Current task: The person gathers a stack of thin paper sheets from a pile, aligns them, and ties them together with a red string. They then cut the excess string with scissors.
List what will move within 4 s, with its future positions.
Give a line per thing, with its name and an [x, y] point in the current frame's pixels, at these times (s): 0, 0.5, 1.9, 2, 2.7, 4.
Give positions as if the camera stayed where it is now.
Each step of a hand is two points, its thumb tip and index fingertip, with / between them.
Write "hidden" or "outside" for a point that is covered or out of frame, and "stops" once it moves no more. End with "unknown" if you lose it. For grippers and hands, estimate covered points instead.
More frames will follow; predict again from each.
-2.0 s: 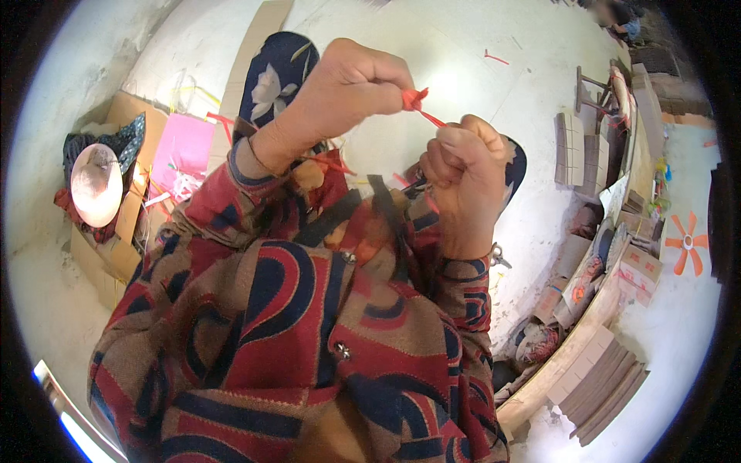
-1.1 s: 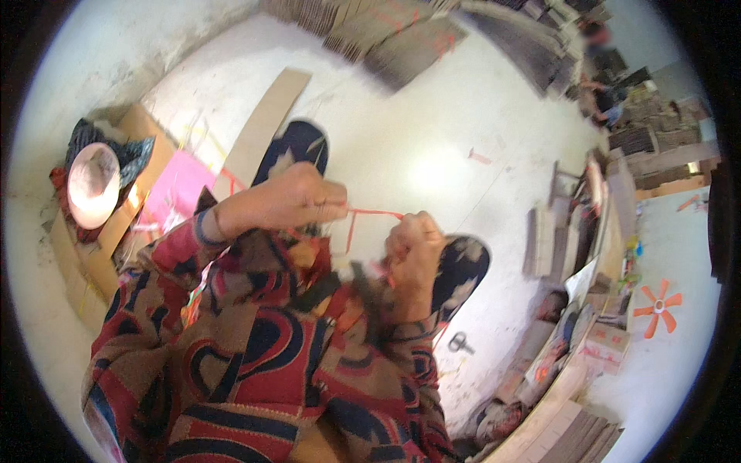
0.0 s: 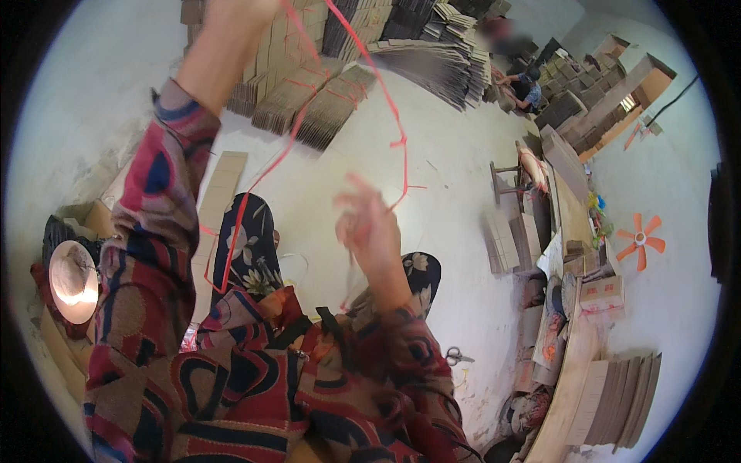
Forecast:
red plastic string: [353, 41] [337, 153] [398, 251] [395, 261] [381, 249] [400, 244]
left hand: outside outside [397, 243]/[403, 252] [394, 251]/[399, 260] [378, 226]/[379, 245] [346, 270]/[382, 220]
right hand: [388, 187]/[350, 176] [408, 267]/[406, 271] [363, 284]/[363, 277] [357, 289]/[360, 283] [378, 283]/[385, 261] [478, 213]/[473, 212]

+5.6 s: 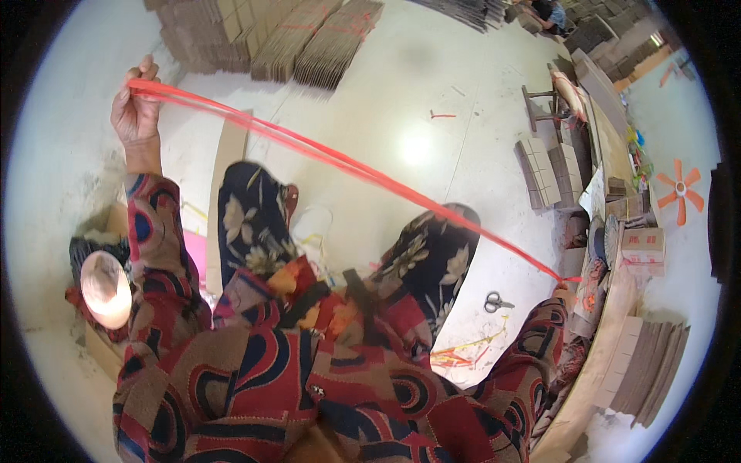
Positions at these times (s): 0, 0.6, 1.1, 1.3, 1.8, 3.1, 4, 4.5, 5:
red plastic string: [342, 162] [390, 121] [364, 144] [357, 150] [416, 166] [336, 179] [384, 214] [394, 192] [386, 184]
black-handled scissors: [498, 303] [498, 303] [498, 303] [499, 304] [468, 271] [405, 208] [570, 212] hidden hidden
left hand: [124, 91]/[133, 83] outside unknown
right hand: [560, 286]/[559, 289] [467, 261]/[469, 267] [489, 312]/[489, 315] [484, 308]/[482, 315] [455, 284]/[452, 285] [438, 236]/[381, 208] [588, 210]/[571, 185] [451, 297]/[450, 302] [480, 242]/[479, 239]

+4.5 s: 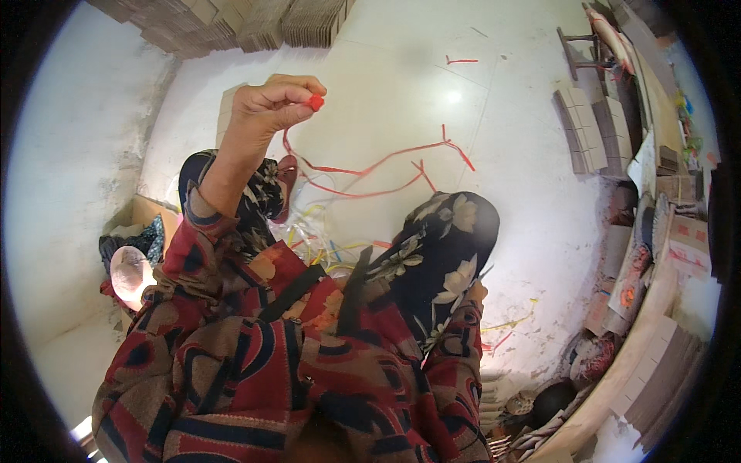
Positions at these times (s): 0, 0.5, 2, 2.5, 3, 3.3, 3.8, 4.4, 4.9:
red plastic string: [342, 172] [307, 171] [303, 165] [369, 42] [526, 103] [435, 94] [400, 144] [404, 163] [401, 158]
stack of long cardboard sheets: [228, 113] [228, 113] [228, 113] [228, 113] [228, 113] [228, 113] [228, 113] [228, 113] [234, 145]
left hand: [307, 107]/[314, 100] [297, 88]/[304, 81] [257, 114]/[277, 89] outside [469, 24]/[477, 36] [431, 45]/[437, 52] [309, 69]/[312, 71] [306, 113]/[303, 115] [247, 155]/[224, 152]
right hand: [472, 274]/[471, 279] [505, 215]/[505, 210] [280, 123]/[288, 128] [514, 91]/[509, 97] [586, 131]/[601, 96] [412, 107]/[405, 113] [517, 195]/[520, 209] [505, 171]/[501, 157] [485, 194]/[487, 178]

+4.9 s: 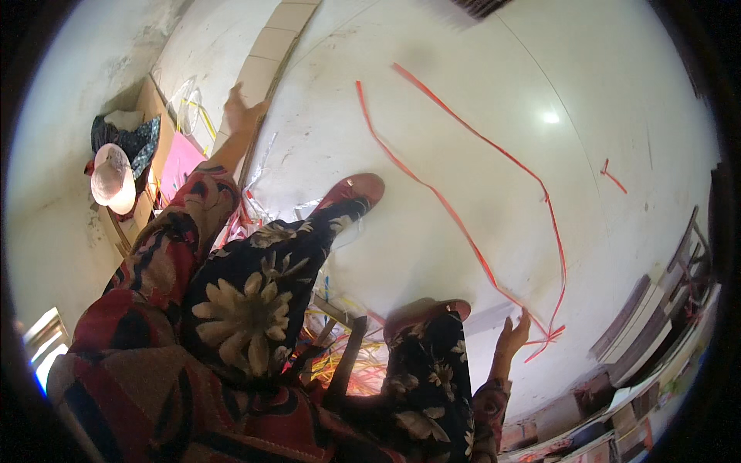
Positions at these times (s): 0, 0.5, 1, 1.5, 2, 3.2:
stack of long cardboard sheets: [257, 81] [259, 117] [265, 118] [354, 59] [541, 438] [459, 368]
left hand: [270, 103]/[242, 84] [256, 140]/[225, 120] [236, 140]/[227, 136] [198, 172]/[170, 176] unknown
right hand: [509, 321]/[524, 308] [462, 360]/[468, 352] [452, 397]/[459, 391] [474, 442]/[482, 435] outside outside

